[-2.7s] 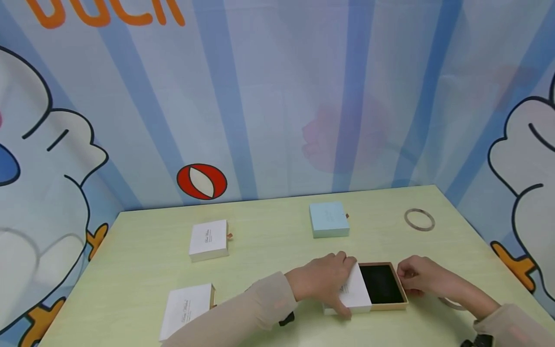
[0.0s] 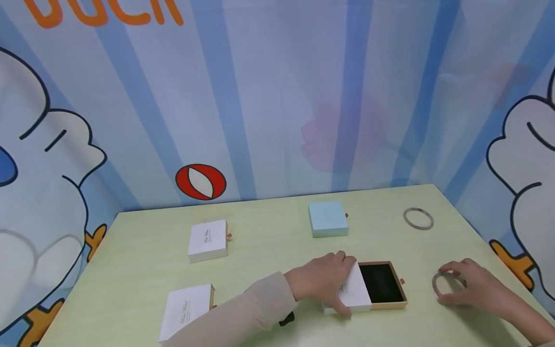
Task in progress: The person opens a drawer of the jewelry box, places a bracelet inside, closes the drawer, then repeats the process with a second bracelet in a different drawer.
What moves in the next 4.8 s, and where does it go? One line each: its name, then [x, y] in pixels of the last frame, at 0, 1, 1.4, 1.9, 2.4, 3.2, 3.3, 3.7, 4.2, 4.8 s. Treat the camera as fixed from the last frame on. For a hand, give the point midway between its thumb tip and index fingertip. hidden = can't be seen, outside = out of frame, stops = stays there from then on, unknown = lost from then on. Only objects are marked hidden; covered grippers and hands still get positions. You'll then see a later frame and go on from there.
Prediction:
silver bangle bracelet: [452, 287] [451, 287] [453, 285] [455, 282] [458, 273] [457, 266] [454, 266] [449, 265] [438, 264] [427, 263]
right hand: [425, 276] [426, 278] [427, 276] [430, 273] [432, 265] [432, 257] [430, 257] [425, 257] [414, 257] [403, 258]

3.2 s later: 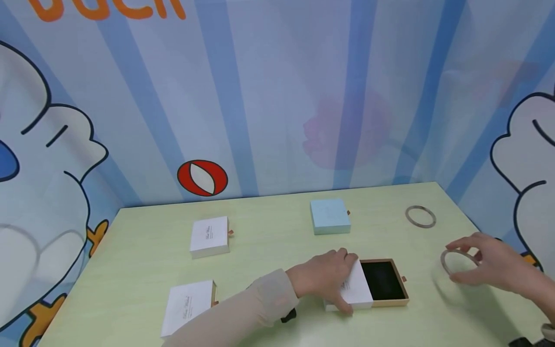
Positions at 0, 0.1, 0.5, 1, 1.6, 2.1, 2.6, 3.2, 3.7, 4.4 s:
silver bangle bracelet: [460, 264] [457, 264] [452, 263] [441, 262] [429, 261] [421, 261] [410, 263] [399, 270] [391, 274] [384, 277]
right hand: [434, 255] [432, 255] [427, 255] [416, 255] [405, 256] [397, 257] [388, 258] [377, 263] [370, 269] [364, 271]

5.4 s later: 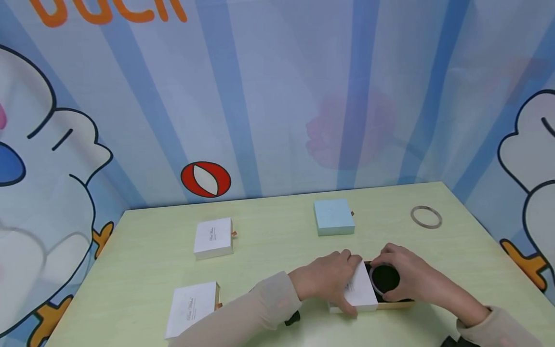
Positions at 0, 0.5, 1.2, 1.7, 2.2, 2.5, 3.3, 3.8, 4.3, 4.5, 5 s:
right hand: [367, 274] [366, 275] [365, 275] [367, 273] [369, 267] [372, 263] [394, 256] [395, 265] [394, 271] stops

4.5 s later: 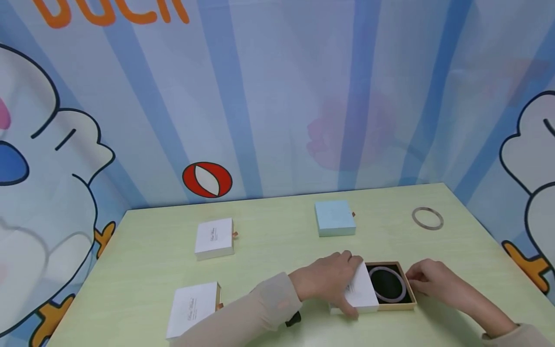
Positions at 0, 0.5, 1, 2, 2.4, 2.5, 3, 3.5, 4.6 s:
tan black-lined drawer of white jewelry box: [391, 285] [391, 285] [391, 286] [388, 285] [386, 285] [386, 285] [384, 286] [383, 286] [380, 286]
right hand: [396, 273] [397, 275] [397, 275] [393, 275] [389, 275] [389, 275] [387, 275] [384, 275] [378, 275]

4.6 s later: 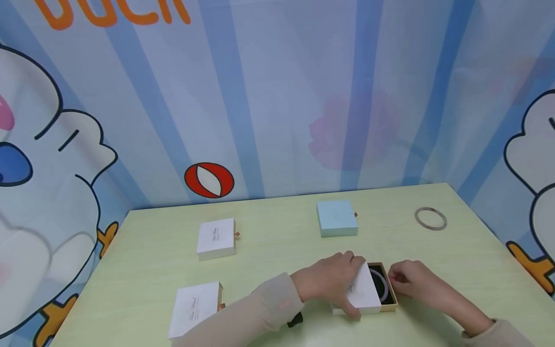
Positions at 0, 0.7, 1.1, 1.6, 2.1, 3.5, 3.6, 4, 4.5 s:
right hand: [380, 276] [379, 276] [378, 276] [376, 276] [373, 277] [368, 278] stops

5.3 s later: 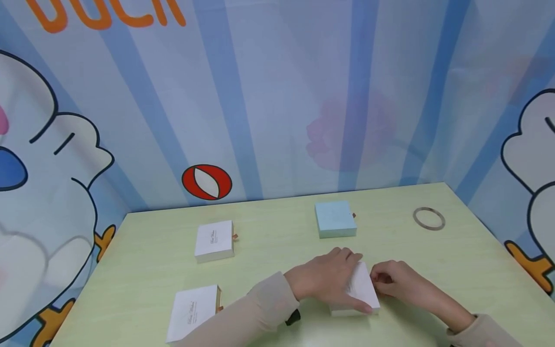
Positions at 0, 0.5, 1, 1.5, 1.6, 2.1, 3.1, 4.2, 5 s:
left hand: [358, 273] [354, 253] [345, 238] [340, 222] [339, 220] [335, 214] stops
right hand: [364, 278] [363, 266] [364, 247] [361, 225] [359, 222] [351, 211] [346, 212] stops

